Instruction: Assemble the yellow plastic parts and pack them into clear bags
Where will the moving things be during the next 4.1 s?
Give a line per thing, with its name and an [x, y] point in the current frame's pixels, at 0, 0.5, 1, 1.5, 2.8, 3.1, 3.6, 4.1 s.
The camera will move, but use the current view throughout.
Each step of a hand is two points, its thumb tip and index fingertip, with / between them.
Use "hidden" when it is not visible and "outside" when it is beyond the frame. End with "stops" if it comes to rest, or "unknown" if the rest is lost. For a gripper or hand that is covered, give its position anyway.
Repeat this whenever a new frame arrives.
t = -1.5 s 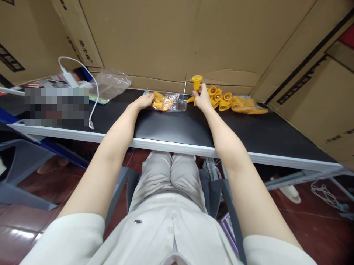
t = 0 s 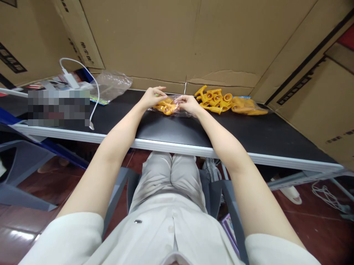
clear bag of yellow parts: [167, 106] [165, 105] [159, 102] [161, 108] [167, 116] [167, 116] [165, 116] [164, 117]
left hand: [166, 98]/[169, 97] [158, 98]/[159, 99] [153, 96]/[148, 96] [150, 91]/[150, 91] [155, 103]/[155, 97] [156, 106]/[158, 100] [151, 108]/[155, 106] [159, 100]/[160, 101]
right hand: [176, 108]/[174, 103] [182, 106]/[177, 103] [180, 109]/[179, 107] [182, 105]/[181, 103] [186, 105]/[184, 102] [187, 105]/[183, 102] [186, 103]/[183, 107] [178, 107]/[181, 105]

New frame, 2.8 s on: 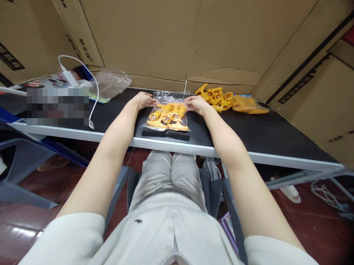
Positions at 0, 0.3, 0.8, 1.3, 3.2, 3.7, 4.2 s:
clear bag of yellow parts: [168, 115] [168, 115] [165, 115] [164, 116] [256, 100] [253, 100] [253, 100]
left hand: [155, 102]/[155, 96] [157, 104]/[158, 99] [151, 107]/[156, 105] [159, 99]/[160, 100] [151, 91]/[154, 86] [151, 92]/[154, 86] [135, 100]/[121, 89]
right hand: [186, 104]/[185, 101] [187, 104]/[184, 101] [187, 102]/[183, 106] [178, 105]/[182, 104] [249, 94]/[250, 93] [226, 95]/[231, 87] [204, 105]/[208, 100]

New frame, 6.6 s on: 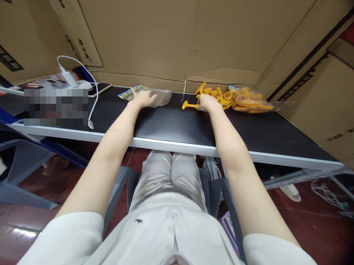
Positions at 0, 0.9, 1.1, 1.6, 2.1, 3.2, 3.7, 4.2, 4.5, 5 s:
clear bag with colorful header: [147, 95] [132, 95] [134, 89] [150, 96] [155, 95] [164, 99] [172, 101] stops
clear bag with colorful header: [144, 96] [124, 97] [122, 96] [125, 97] stops
yellow plastic horn part: [192, 106] hidden hidden [189, 97] [182, 102] [174, 102] [170, 102] [166, 104] stops
left hand: [155, 96]/[153, 95] [147, 100]/[138, 95] [146, 91]/[143, 86] [161, 104]/[162, 105] [172, 104]/[173, 106] [146, 89]/[148, 93] [154, 91]/[157, 98] [161, 90]/[163, 98] [158, 93]/[160, 99] [155, 96]/[157, 97]

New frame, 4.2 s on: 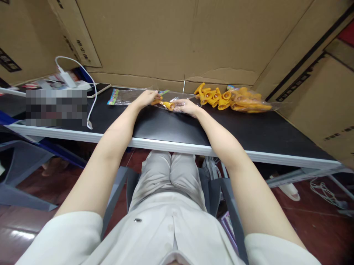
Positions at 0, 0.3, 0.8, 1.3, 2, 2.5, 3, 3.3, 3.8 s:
yellow plastic horn part: hidden hidden hidden [200, 91] [191, 97] [173, 100] [171, 98] stops
left hand: [159, 90]/[162, 98] [157, 93]/[159, 99] [154, 97]/[156, 97] [153, 97]/[156, 99] [153, 97]/[155, 100] [160, 101]/[156, 105] unknown
right hand: [171, 112]/[169, 106] [175, 109]/[172, 105] [201, 100]/[201, 96] [200, 102]/[198, 98] [193, 100]/[194, 93] [182, 107]/[181, 103] [180, 103]/[180, 101] [190, 102]/[187, 103] [206, 101]/[204, 95]

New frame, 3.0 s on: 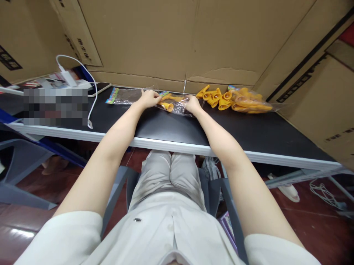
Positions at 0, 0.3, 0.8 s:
right hand: [181, 103]/[181, 101] [191, 102]/[187, 103] [206, 101]/[205, 95]

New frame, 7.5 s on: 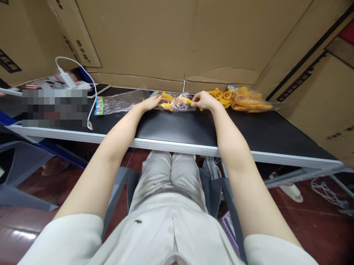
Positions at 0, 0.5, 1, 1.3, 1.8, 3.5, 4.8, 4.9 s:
yellow plastic horn part: [189, 102] [183, 104] [175, 105] hidden hidden hidden hidden hidden
yellow plastic horn part: hidden hidden hidden hidden [216, 95] [185, 106] hidden hidden
right hand: [191, 107]/[191, 106] [184, 108]/[185, 107] [187, 103]/[183, 99] [186, 105]/[181, 104] [213, 95]/[216, 88] [183, 109]/[184, 106] [185, 104]/[189, 105] [190, 105]/[192, 106]

